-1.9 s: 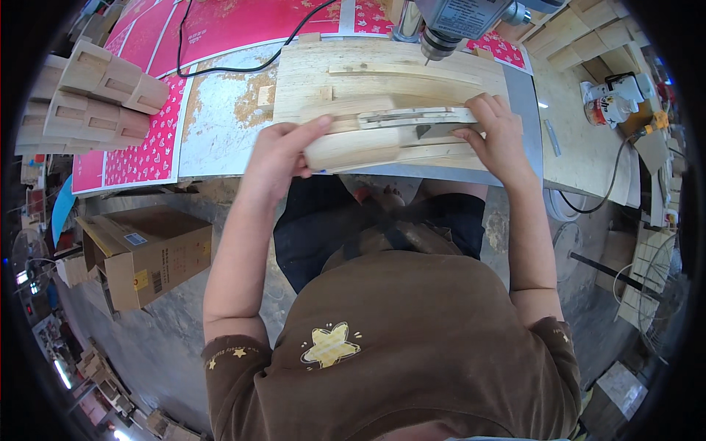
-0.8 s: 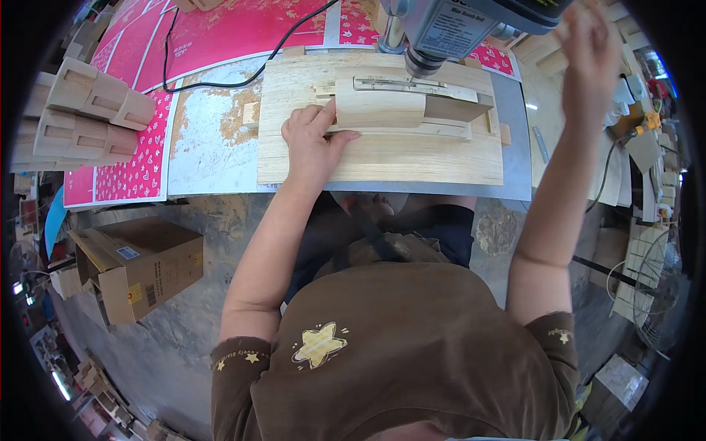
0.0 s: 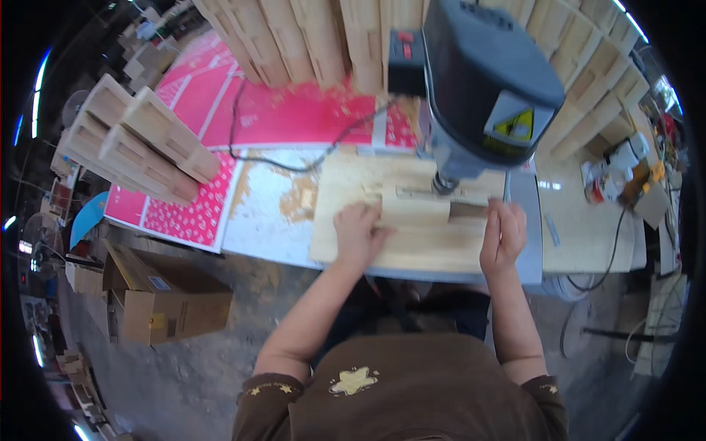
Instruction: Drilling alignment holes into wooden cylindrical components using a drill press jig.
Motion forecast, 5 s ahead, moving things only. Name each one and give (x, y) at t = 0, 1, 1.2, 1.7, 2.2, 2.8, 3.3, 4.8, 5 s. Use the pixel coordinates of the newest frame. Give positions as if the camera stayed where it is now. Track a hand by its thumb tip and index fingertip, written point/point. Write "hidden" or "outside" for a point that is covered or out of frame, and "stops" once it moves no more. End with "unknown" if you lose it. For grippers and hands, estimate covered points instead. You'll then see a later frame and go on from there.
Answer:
slotted wooden cylinder: (415, 206) (436, 202) (437, 202) (436, 203) (428, 207) (371, 228) (289, 210) (95, 130) (95, 130)
wooden drilling jig with metal guide: (467, 211) (489, 211) (480, 210) (489, 211) (476, 216) (444, 229) (434, 226) (446, 223) (446, 223)
drill press feed lever with red knob: (506, 190) (521, 176) (507, 178) hidden hidden hidden hidden (532, 102) (532, 102)
left hand: (391, 232)/(383, 209) (411, 227)/(407, 200) (411, 227)/(407, 200) (418, 229)/(408, 203) (404, 230)/(398, 211) (347, 210)/(349, 223) (290, 222)/(268, 220) (215, 183)/(199, 159) (325, 253)/(319, 229)
right hand: (492, 214)/(491, 202) (528, 206)/(519, 201) (491, 209)/(491, 202) (548, 56)/(540, 62) (484, 215)/(489, 201) (475, 222)/(485, 204) (480, 224)/(489, 206) (542, 192)/(548, 185) (532, 157)/(535, 152)

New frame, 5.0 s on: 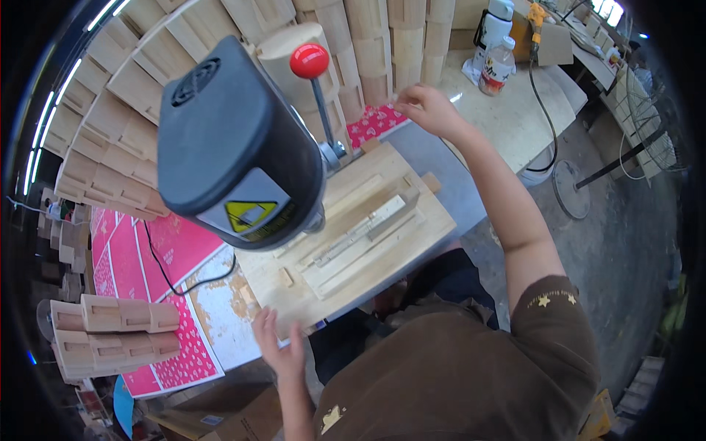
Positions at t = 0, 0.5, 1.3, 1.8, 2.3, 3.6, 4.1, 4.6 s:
slotted wooden cylinder: (289, 61) (288, 62) (393, 274) (281, 306) (308, 282) (323, 233) stops
wooden drilling jig with metal guide: (361, 240) (361, 240) (361, 240) (361, 240) (364, 241) (367, 212) (367, 214) (362, 217)
drill press feed lever with red knob: (319, 94) (319, 94) (319, 94) hidden hidden hidden (354, 172) (362, 174)
left hand: (291, 325)/(271, 313) (334, 310)/(313, 297) (358, 308)/(367, 279) (267, 319)/(268, 310) (285, 278)/(295, 290) (328, 267)/(298, 250) stops
right hand: (398, 111)/(399, 104) (294, 81)/(285, 35) (418, 318)/(423, 231) (380, 246)/(363, 210) (387, 219)/(376, 202) outside/(350, 6) (379, 185)/(379, 183) (376, 206)/(374, 201)

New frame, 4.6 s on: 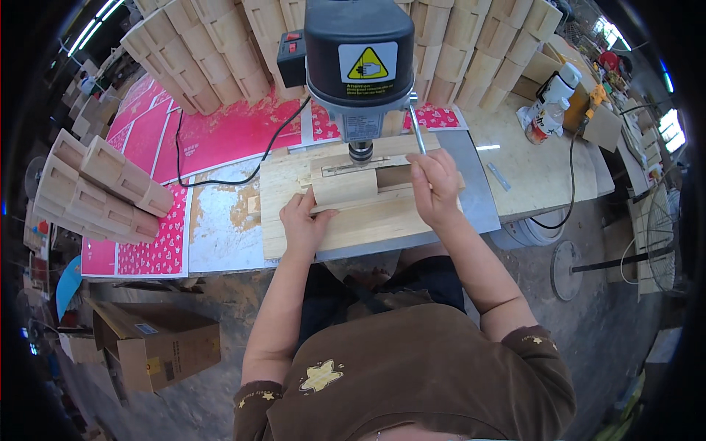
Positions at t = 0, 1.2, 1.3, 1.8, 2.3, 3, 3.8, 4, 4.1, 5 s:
slotted wooden cylinder: (344, 181) (368, 180) (367, 180) (372, 178) (316, 211) (355, 201) (350, 183) (349, 183) (348, 182) (356, 180)
wooden drilling jig with metal guide: (393, 176) (406, 174) (413, 174) (419, 174) (377, 198) (397, 193) (398, 175) stops
drill press feed lever with red knob: (417, 130) (416, 132) (428, 117) (423, 50) (423, 50) hidden hidden hidden hidden hidden
left hand: (335, 215)/(318, 186) (355, 210)/(337, 185) (354, 210)/(337, 186) (358, 203)/(348, 185) (296, 240)/(286, 229) (332, 198)/(327, 211) (340, 214)/(321, 185) (340, 213)/(321, 185) (340, 213)/(321, 185) (347, 211)/(326, 181)
right hand: (416, 161)/(416, 156) (412, 164)/(415, 163) (424, 123)/(432, 127) (416, 127)/(423, 93) (407, 189)/(411, 172) (409, 192)/(409, 171) (413, 147)/(415, 122) outside/(423, 6) outside/(407, 11) (452, 72)/(448, 74)

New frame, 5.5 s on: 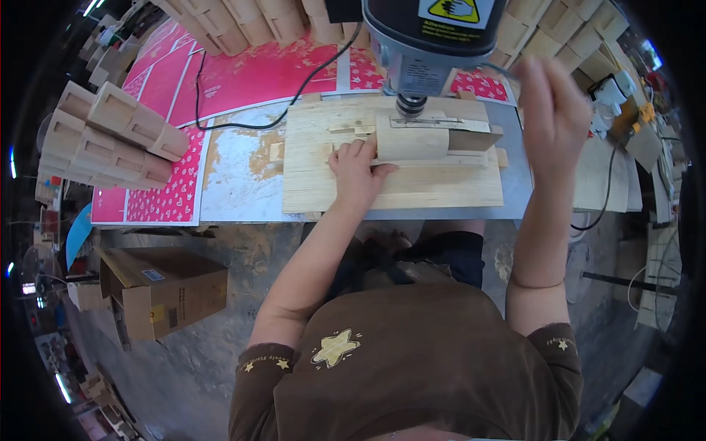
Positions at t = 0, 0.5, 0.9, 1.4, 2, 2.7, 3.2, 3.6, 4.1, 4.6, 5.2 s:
slotted wooden cylinder: (411, 137) (412, 137) (410, 137) (375, 144) (367, 173) (388, 139) (386, 138) (386, 138) (387, 138) (415, 136) (415, 138)
wooden drilling jig with metal guide: (466, 141) (457, 141) (464, 141) (434, 144) (425, 167) (434, 140) (442, 142) (443, 142) (444, 142) (467, 141) (463, 141)
drill press feed lever with red knob: (499, 71) (481, 96) hidden hidden hidden hidden hidden (490, 81) (493, 87) (520, 49) (483, 95)
left hand: (393, 168)/(378, 137) (394, 168)/(376, 134) (396, 166)/(383, 142) (358, 169)/(344, 155) (349, 153)/(345, 175) (373, 172)/(351, 135) (369, 170)/(353, 135) (369, 171)/(352, 136) (369, 171)/(353, 135) (392, 168)/(379, 131) (393, 169)/(378, 133)
right hand: (521, 71)/(516, 71) (474, 130)/(474, 125) outside (466, 143)/(468, 125) (451, 161)/(456, 143) (441, 137)/(443, 114) unknown

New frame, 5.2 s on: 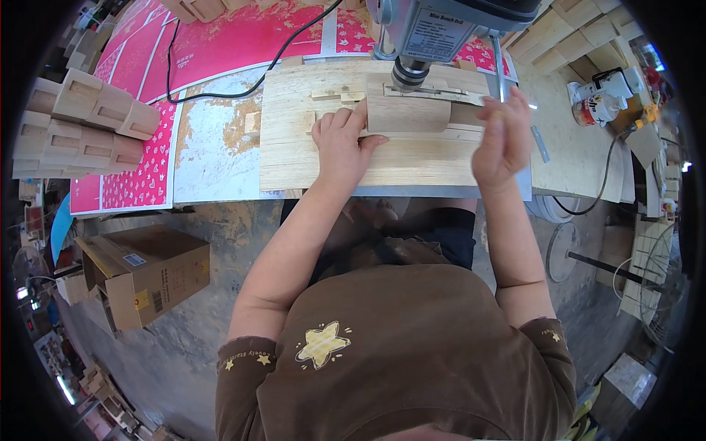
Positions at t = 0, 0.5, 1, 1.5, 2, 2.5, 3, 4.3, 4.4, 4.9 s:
slotted wooden cylinder: (408, 107) (409, 105) (302, 124) (214, 136) (195, 122) hidden hidden hidden hidden hidden
wooden drilling jig with metal guide: (464, 115) (469, 115) (420, 135) (398, 163) (398, 162) (400, 166) (400, 168) (406, 159) (408, 159) (420, 175)
left hand: (382, 140)/(367, 100) (391, 137)/(374, 108) (291, 161)/(268, 135) (229, 152)/(182, 146) (214, 136)/(177, 124) unknown
right hand: (496, 105)/(489, 94) outside (466, 147)/(468, 130) (458, 162)/(461, 144) (457, 164)/(460, 148) (455, 170)/(459, 152) (455, 173)/(458, 152) (460, 169)/(464, 149) (461, 172)/(465, 152) (472, 186)/(477, 169)

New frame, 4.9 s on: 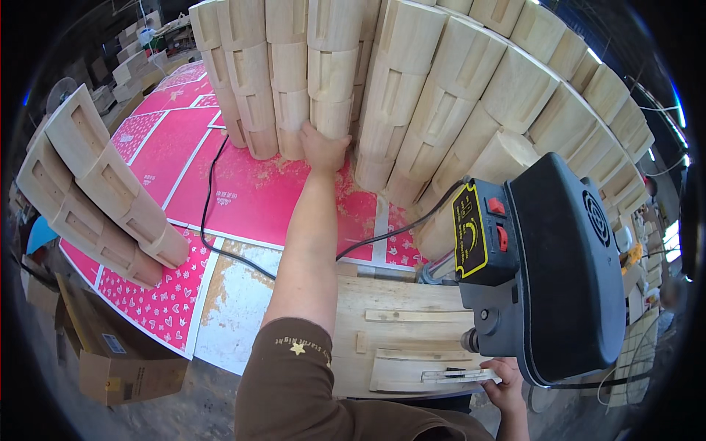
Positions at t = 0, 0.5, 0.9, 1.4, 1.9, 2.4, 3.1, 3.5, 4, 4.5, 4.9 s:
wooden drilling jig with metal guide: (436, 373) (437, 367) (433, 364) (433, 363) (432, 362) (430, 362) (431, 358) (440, 354) (443, 362) (468, 354) (461, 327)
stack of slotted wooden cylinders: (332, 75) (315, 99) (300, 171) (276, 189) (259, 175) (254, 178) (361, 420) stops
slotted wooden cylinder: (334, 22) (316, 47) (297, 147) (252, 146) (221, 116) (208, 103) outside outside (424, 440) outside (456, 401)
left hand: (346, 138)/(311, 123) (337, 165)/(298, 147) (326, 206)/(287, 183) (310, 237)/(269, 214) (305, 245)/(262, 219) (305, 232)/(243, 203) (324, 345)/(207, 242) (360, 371)/(350, 347) (355, 331)/(352, 328) (406, 367)/(390, 354) (398, 356)/(382, 324)
right hand: (477, 380)/(484, 369) (479, 376)/(485, 365) (476, 371)/(484, 358) (476, 368)/(483, 354) unknown

